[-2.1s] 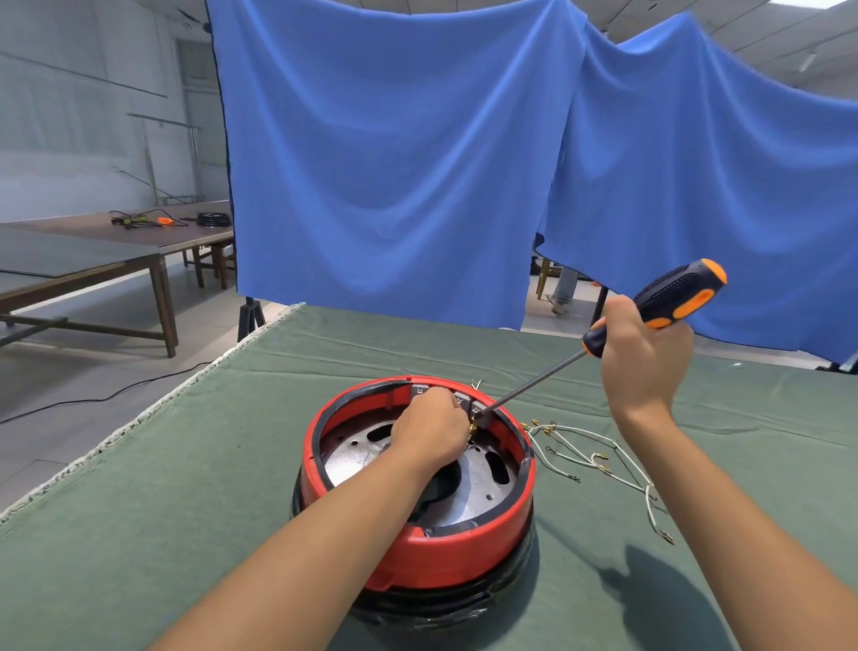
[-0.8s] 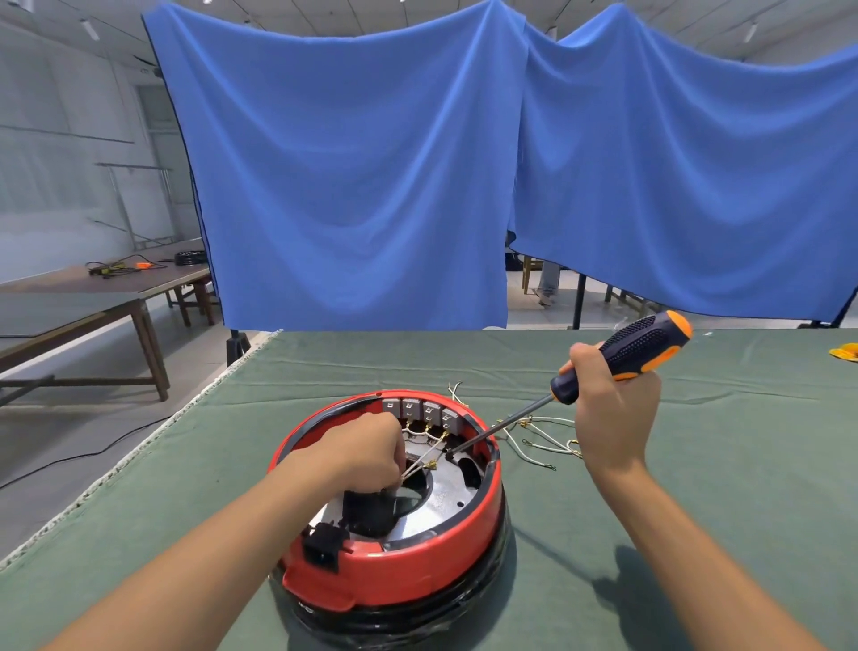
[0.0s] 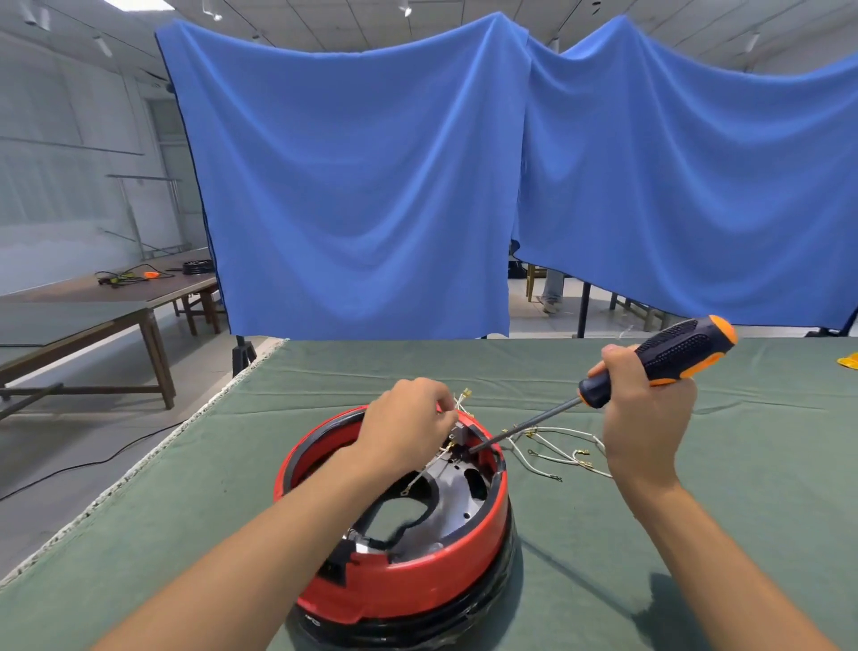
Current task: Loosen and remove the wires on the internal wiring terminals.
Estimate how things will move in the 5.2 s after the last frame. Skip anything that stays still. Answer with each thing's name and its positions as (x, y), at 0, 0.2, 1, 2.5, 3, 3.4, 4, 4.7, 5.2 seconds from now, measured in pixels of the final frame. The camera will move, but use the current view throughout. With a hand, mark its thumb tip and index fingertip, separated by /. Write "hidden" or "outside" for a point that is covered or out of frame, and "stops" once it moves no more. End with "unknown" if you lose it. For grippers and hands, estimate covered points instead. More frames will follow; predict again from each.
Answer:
black and orange screwdriver: (623, 376) (727, 358) (699, 371) (577, 339) (546, 357) (545, 310) (532, 364) (572, 334) (527, 393)
white wire with brass terminals: (434, 463) (438, 461) (453, 451) (446, 454) (448, 450) stops
left hand: (450, 403)/(451, 415) (501, 399)/(501, 412) (446, 414)/(450, 426) (422, 438)/(443, 440) (425, 443)/(444, 443) (424, 445)/(445, 446) (431, 443)/(446, 443) (444, 446)/(447, 442) (443, 446)/(445, 442)
right hand: (608, 348)/(591, 373) (715, 326)/(695, 343) (687, 341)/(667, 362) (563, 323)/(557, 341) (528, 339)/(528, 363) (527, 299)/(530, 318) (511, 338)/(507, 363) (552, 317)/(545, 331) (485, 373)/(515, 395)

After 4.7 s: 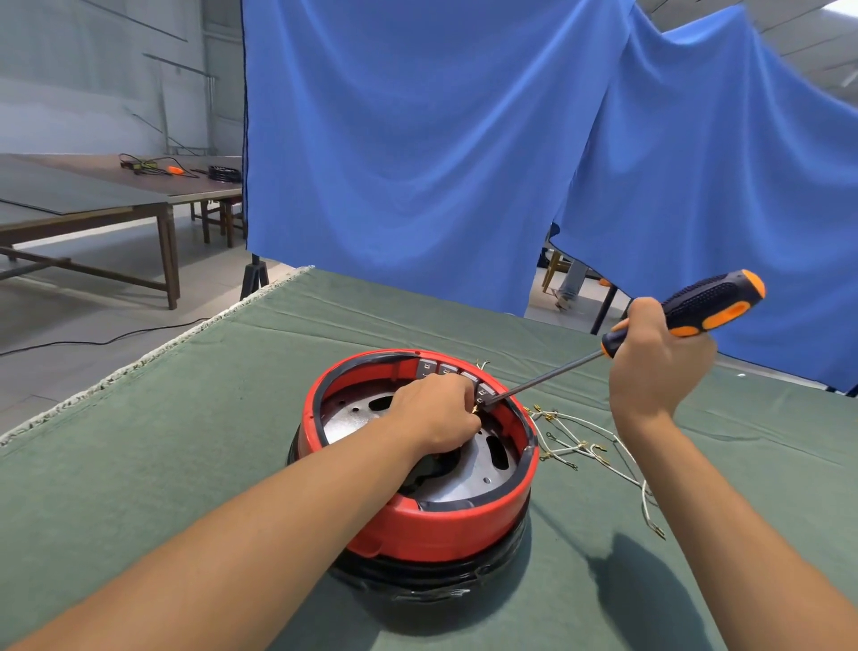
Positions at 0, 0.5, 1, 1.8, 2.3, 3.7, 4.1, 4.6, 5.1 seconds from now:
black and orange screwdriver: (649, 326) (601, 374) (628, 293) (617, 302) (634, 321) (638, 345) (613, 361) (607, 364) (601, 341)
left hand: (470, 409)/(472, 405) (469, 408)/(470, 405) (466, 408)/(470, 403) (467, 409)/(468, 402) (467, 407)/(466, 400) (442, 395)/(447, 391) (442, 391)/(455, 397) stops
right hand: (634, 303)/(615, 317) (558, 343)/(586, 373) (610, 276)/(622, 301) (595, 288)/(602, 312) (618, 297)/(613, 319) (620, 317)/(602, 327) (599, 328)/(591, 342) (591, 331)/(582, 341) (583, 314)/(589, 339)

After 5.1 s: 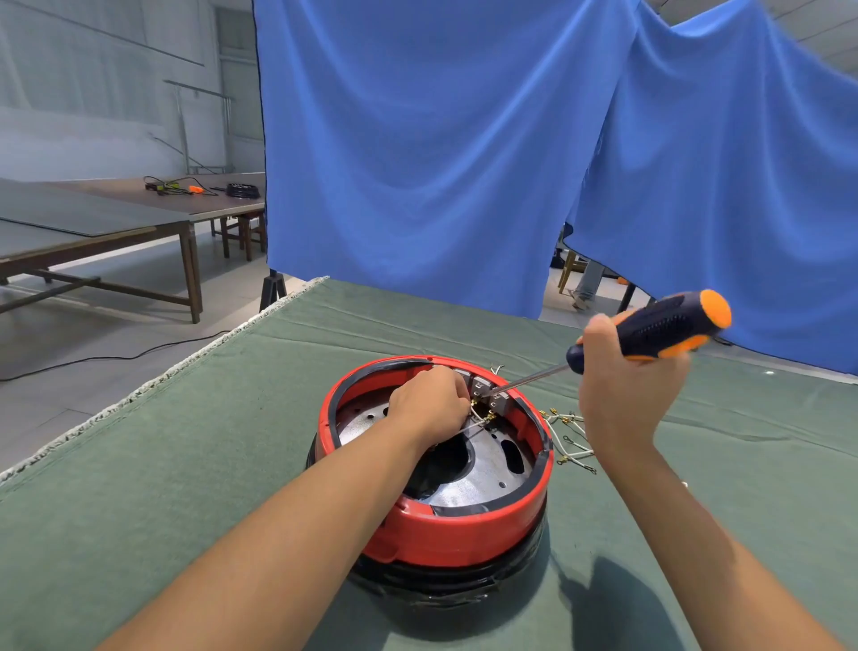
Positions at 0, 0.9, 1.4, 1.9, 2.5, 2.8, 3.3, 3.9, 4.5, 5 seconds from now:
black and orange screwdriver: (611, 342) (583, 375) (606, 285) (622, 350) (609, 284) (610, 310) (644, 357) (653, 362) (618, 375) (620, 364)
round red and black device casing: (433, 479) (433, 479) (433, 479) (433, 479) (433, 479) (433, 479) (433, 479) (424, 507) (432, 513) (437, 509)
white wire with brass terminals: (480, 421) (481, 420) (477, 420) (479, 419) (478, 422) (477, 425) (472, 427) (474, 450) stops
left hand: (456, 397)/(468, 403) (454, 398)/(469, 403) (450, 396)/(466, 401) (449, 397)/(464, 403) (451, 399)/(457, 409) (453, 402)/(456, 410) (441, 396)/(437, 402) (450, 409)/(449, 414) (452, 376)/(443, 359) (450, 374)/(422, 367)
right hand: (592, 316)/(599, 341) (555, 342)/(568, 373) (588, 272)/(585, 298) (602, 322)/(597, 345) (598, 272)/(589, 294) (601, 293)/(593, 305) (635, 327)/(612, 347) (638, 334)/(624, 346) (598, 341)/(600, 366) (604, 334)/(605, 354)

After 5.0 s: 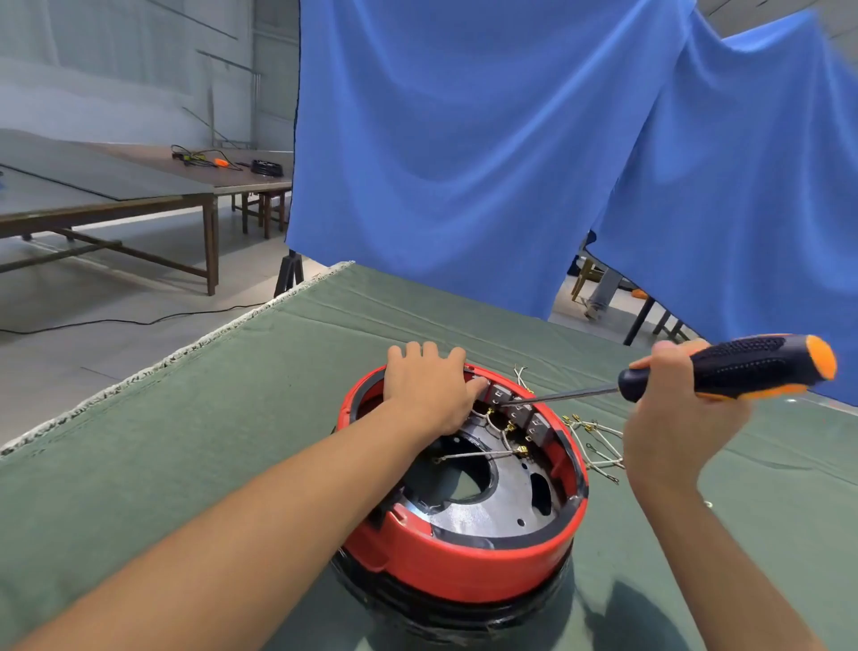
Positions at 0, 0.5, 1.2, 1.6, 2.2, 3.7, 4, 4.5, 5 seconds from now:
black and orange screwdriver: (673, 377) (676, 319) (674, 340) (667, 312) (682, 366) (641, 305) (638, 306) (621, 320) (644, 331)
left hand: (482, 370)/(451, 360) (480, 372)/(450, 362) (481, 370)/(450, 360) (481, 371)/(450, 360) (448, 351)/(443, 364) stops
right hand: (659, 346)/(658, 366) (665, 299)/(646, 312) (659, 319)/(638, 325) (656, 296)/(643, 313) (668, 337)/(648, 354) (632, 289)/(617, 307) (621, 288)/(615, 313) (607, 300)/(602, 327) (628, 310)/(610, 319)

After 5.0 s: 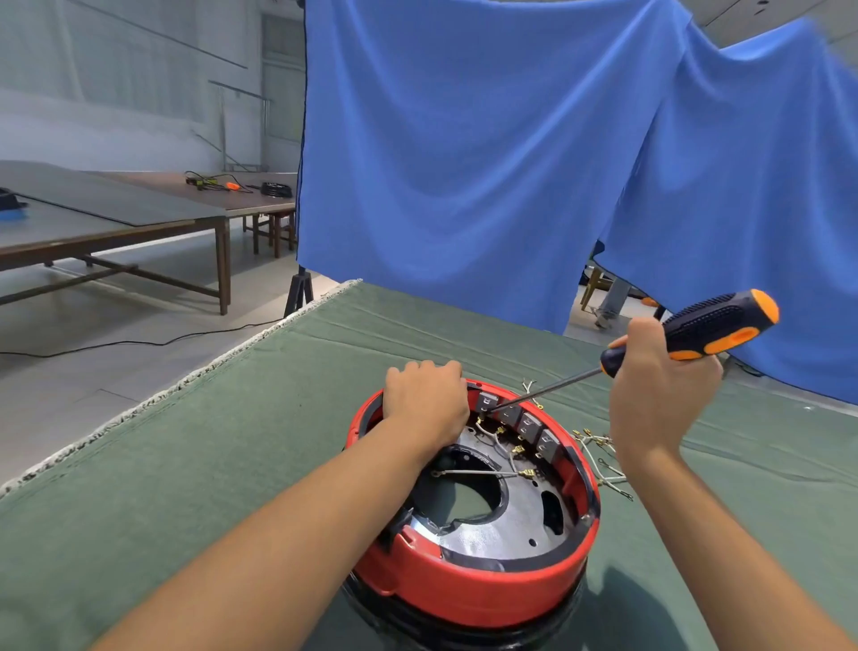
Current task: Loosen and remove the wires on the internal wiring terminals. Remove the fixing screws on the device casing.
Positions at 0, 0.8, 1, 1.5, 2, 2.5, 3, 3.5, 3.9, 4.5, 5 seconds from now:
black and orange screwdriver: (649, 345) (645, 314) (652, 350) (649, 319) (703, 331) (705, 422) (731, 439) (808, 439) (824, 437) (745, 449) (627, 463)
round red and black device casing: (471, 521) (469, 520) (468, 519) (468, 521) (467, 520) (470, 515) (470, 515) (470, 515) (470, 515) (473, 499) (487, 462)
white wire with brass terminals: (511, 467) (511, 467) (511, 467) (511, 467) (511, 467) (504, 475) (548, 446) (670, 333) (640, 407) (658, 468) (658, 468)
left hand: (459, 369)/(447, 374) (459, 369)/(447, 373) (459, 368)/(448, 372) (459, 370)/(448, 375) (460, 369)/(448, 374) (490, 416)/(484, 419) (507, 441)/(502, 457) (594, 342)/(599, 357) (580, 391)/(565, 390) (547, 414)/(528, 413) (564, 464)/(528, 455)
right hand: (632, 324)/(615, 334) (635, 296)/(622, 312) (633, 327)/(616, 344) (638, 304)/(624, 317) (690, 303)/(667, 328) (691, 386)/(656, 404) (704, 401)/(673, 417) (780, 405)/(740, 416) (803, 409)/(771, 418) (685, 412)/(677, 430) (595, 472)/(592, 423)

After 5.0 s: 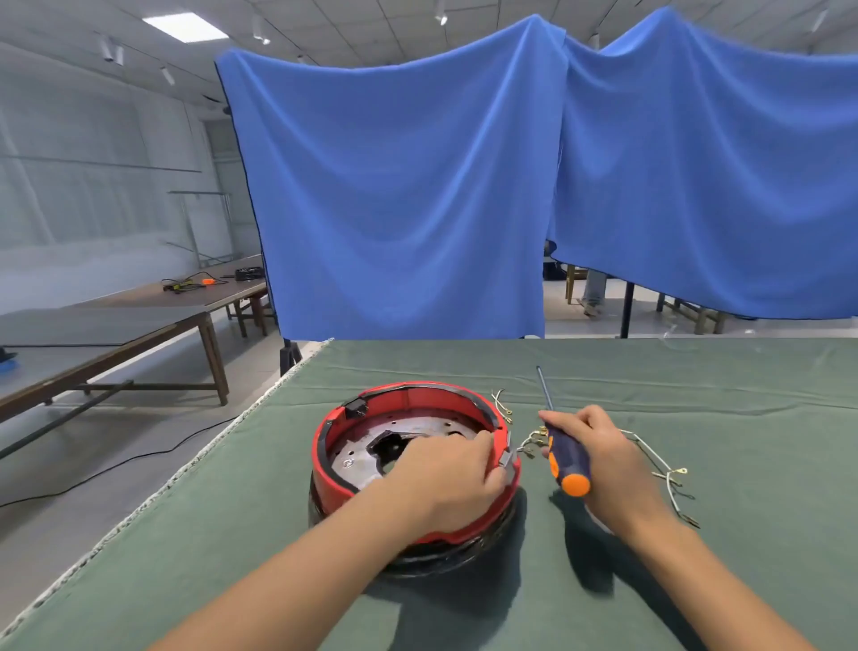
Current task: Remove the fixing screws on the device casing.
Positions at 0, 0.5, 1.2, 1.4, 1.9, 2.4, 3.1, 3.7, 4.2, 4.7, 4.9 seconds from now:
black and orange screwdriver: (562, 443) (566, 464) stops
round red and black device casing: (414, 477) (396, 473) (406, 481) (404, 483) (413, 501) (408, 496) (429, 524) stops
small black power socket: (355, 407) (355, 407) (355, 407) (355, 407) hidden hidden (426, 417) (431, 412) (427, 414) (401, 369) (417, 385)
left hand: (511, 460)/(480, 460) (512, 459)/(467, 476) (503, 504)/(459, 488) (501, 504)/(451, 494) (437, 408)/(429, 416) (417, 402)/(413, 393) (426, 419)/(417, 406) (419, 410)/(418, 403) (429, 416)/(417, 405) (419, 386)/(406, 381) (426, 385)/(410, 379)
right hand: (555, 459)/(540, 415) (546, 448)/(516, 427) (481, 435)/(504, 481) (479, 446)/(506, 483) (473, 430)/(500, 450) (443, 401)/(443, 374) (437, 420)/(448, 408) (458, 411)/(453, 408) stops

